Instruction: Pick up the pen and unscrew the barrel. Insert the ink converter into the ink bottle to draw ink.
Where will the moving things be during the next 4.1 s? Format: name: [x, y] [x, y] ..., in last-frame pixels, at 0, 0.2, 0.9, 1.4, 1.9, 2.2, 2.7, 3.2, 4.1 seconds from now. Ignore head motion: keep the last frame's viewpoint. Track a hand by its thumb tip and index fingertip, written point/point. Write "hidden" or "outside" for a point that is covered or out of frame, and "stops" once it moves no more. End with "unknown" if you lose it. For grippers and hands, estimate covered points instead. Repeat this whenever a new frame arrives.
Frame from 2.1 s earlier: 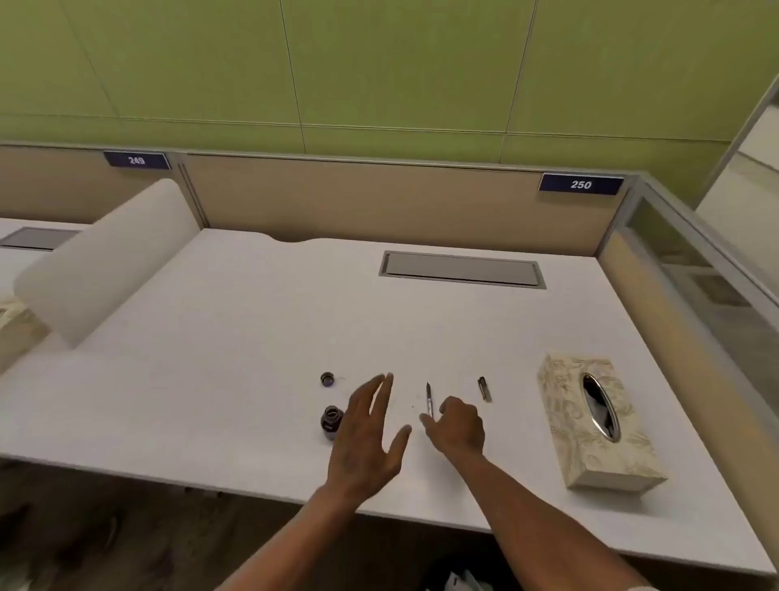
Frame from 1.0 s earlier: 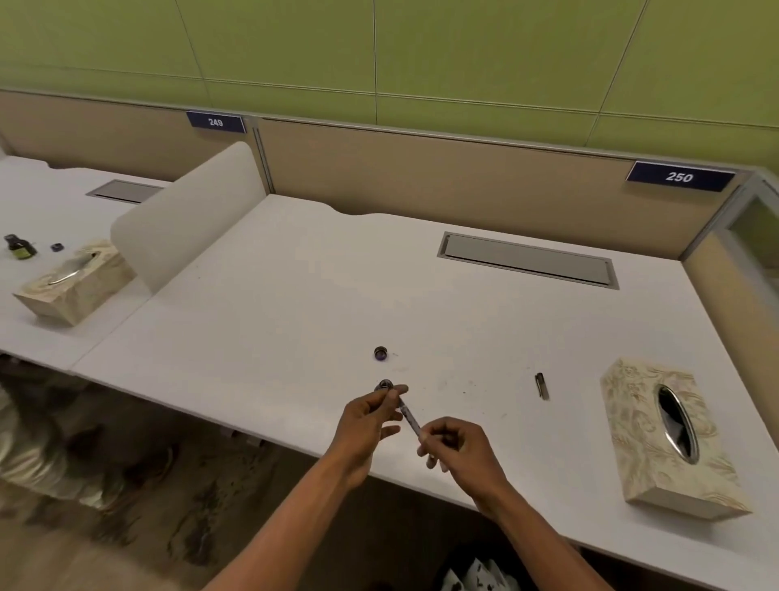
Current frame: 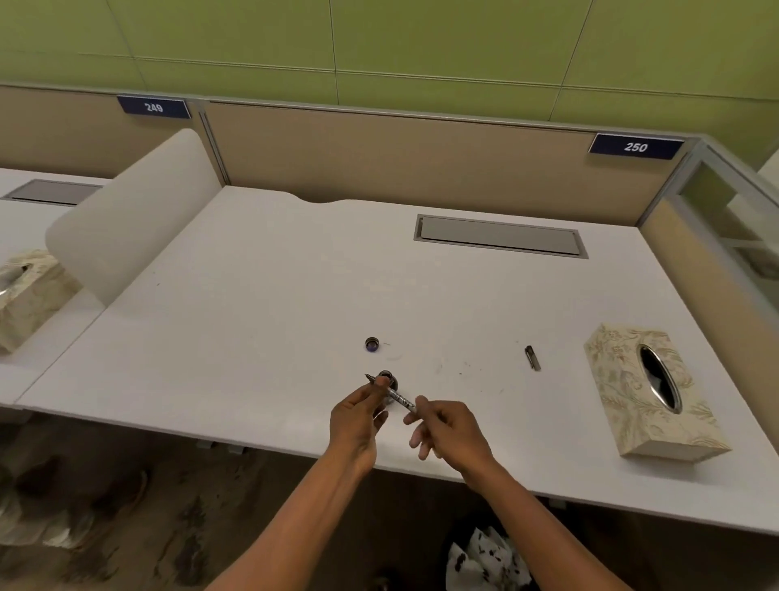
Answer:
pen nib section with red-tipped ink converter: [382, 386] [383, 389] [392, 387] [401, 390] [402, 391] [400, 388] [401, 387] [405, 386] [406, 375]
silver pen barrel: [408, 405] [416, 409] [418, 399] [426, 402] [444, 409] [458, 409] [474, 403] [467, 400] hidden
left hand: [387, 380]/[388, 383] [388, 383]/[389, 388] [398, 378]/[398, 388] [406, 381]/[406, 391] [403, 378]/[402, 388] [394, 375]/[396, 386] [389, 372]/[391, 385] [393, 368]/[402, 387] [394, 362]/[409, 382]
right hand: [418, 395]/[405, 421] [410, 411]/[416, 410] [424, 398]/[421, 409] [430, 402]/[428, 410] [432, 413]/[437, 407] [445, 413]/[450, 408] [464, 404]/[468, 404] [463, 400]/[468, 400] [423, 374]/[420, 374]

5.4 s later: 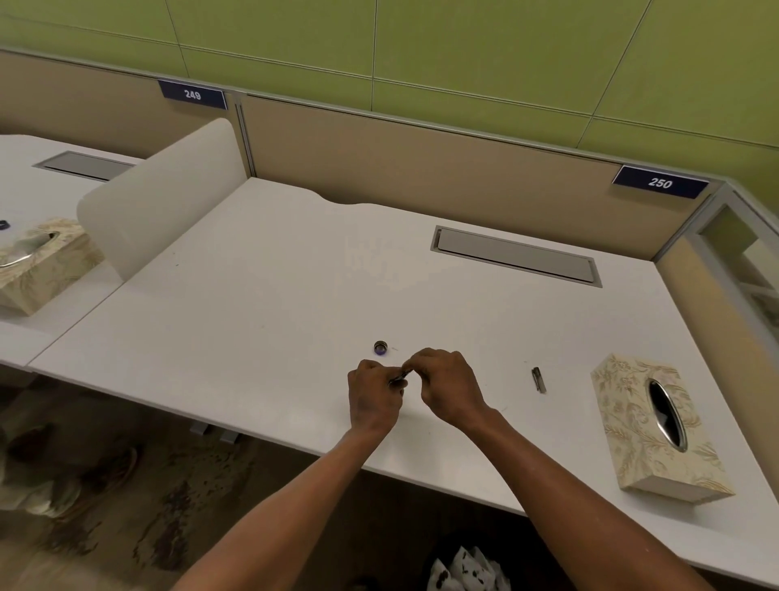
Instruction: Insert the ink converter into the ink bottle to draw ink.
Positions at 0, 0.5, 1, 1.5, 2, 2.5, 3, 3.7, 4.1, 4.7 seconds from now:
right hand: [428, 375]/[404, 370] [412, 363]/[408, 365] [409, 362]/[401, 357] [405, 363]/[400, 358] [407, 369]/[394, 355] [406, 365]/[400, 352] [409, 360]/[405, 362] [414, 365]/[400, 367] stops

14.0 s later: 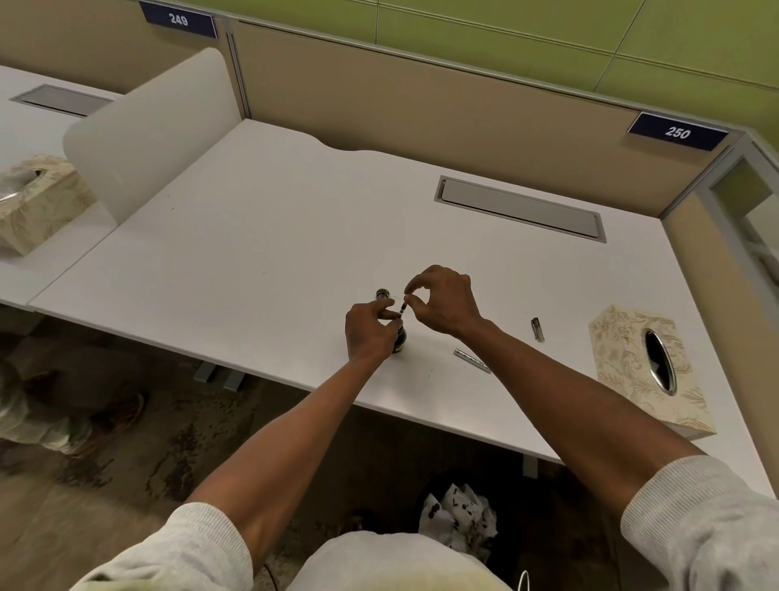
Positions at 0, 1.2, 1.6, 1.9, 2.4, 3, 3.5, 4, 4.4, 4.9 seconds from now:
pen nib section with red-tipped ink converter: [402, 311] [401, 311] [401, 311] [401, 312] [402, 311] [404, 309] [404, 310] [405, 305] [391, 304] [378, 305]
left hand: [400, 319]/[392, 301] [400, 318]/[391, 301] [401, 319]/[392, 301] [401, 320]/[393, 301] [401, 319]/[393, 301] [384, 320]/[393, 298] [408, 317]/[405, 303] [405, 310]/[405, 300] [395, 312]/[390, 302] [385, 312]/[378, 304]
right hand: [406, 296]/[407, 295] [402, 294]/[409, 295] [403, 293]/[408, 295] [406, 293]/[411, 297] [406, 295]/[412, 298] [411, 289]/[414, 292] [413, 289]/[417, 292] [413, 286]/[417, 288] [426, 293]/[430, 296] [433, 298]/[437, 300]

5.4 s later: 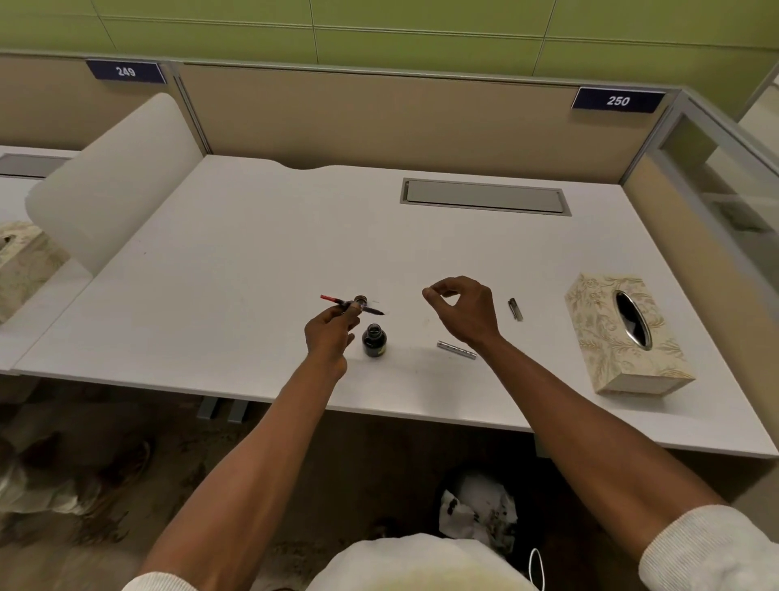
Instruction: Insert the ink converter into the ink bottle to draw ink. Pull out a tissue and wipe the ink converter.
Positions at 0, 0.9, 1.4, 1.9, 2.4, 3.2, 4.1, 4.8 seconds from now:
pen nib section with red-tipped ink converter: [352, 305] [438, 309] [451, 316] [457, 321] [453, 320] [466, 320] stops
left hand: [360, 307]/[356, 307] [445, 309]/[444, 308] [460, 316]/[456, 316] [464, 320]/[461, 321] [460, 320]/[458, 320] [475, 319]/[470, 318] stops
right hand: [427, 291]/[430, 296] [610, 308]/[623, 304] [616, 293]/[616, 316] [613, 281]/[611, 303] [610, 289]/[617, 308] [646, 305]/[641, 294] [635, 305]/[644, 290] [614, 314]/[622, 321]

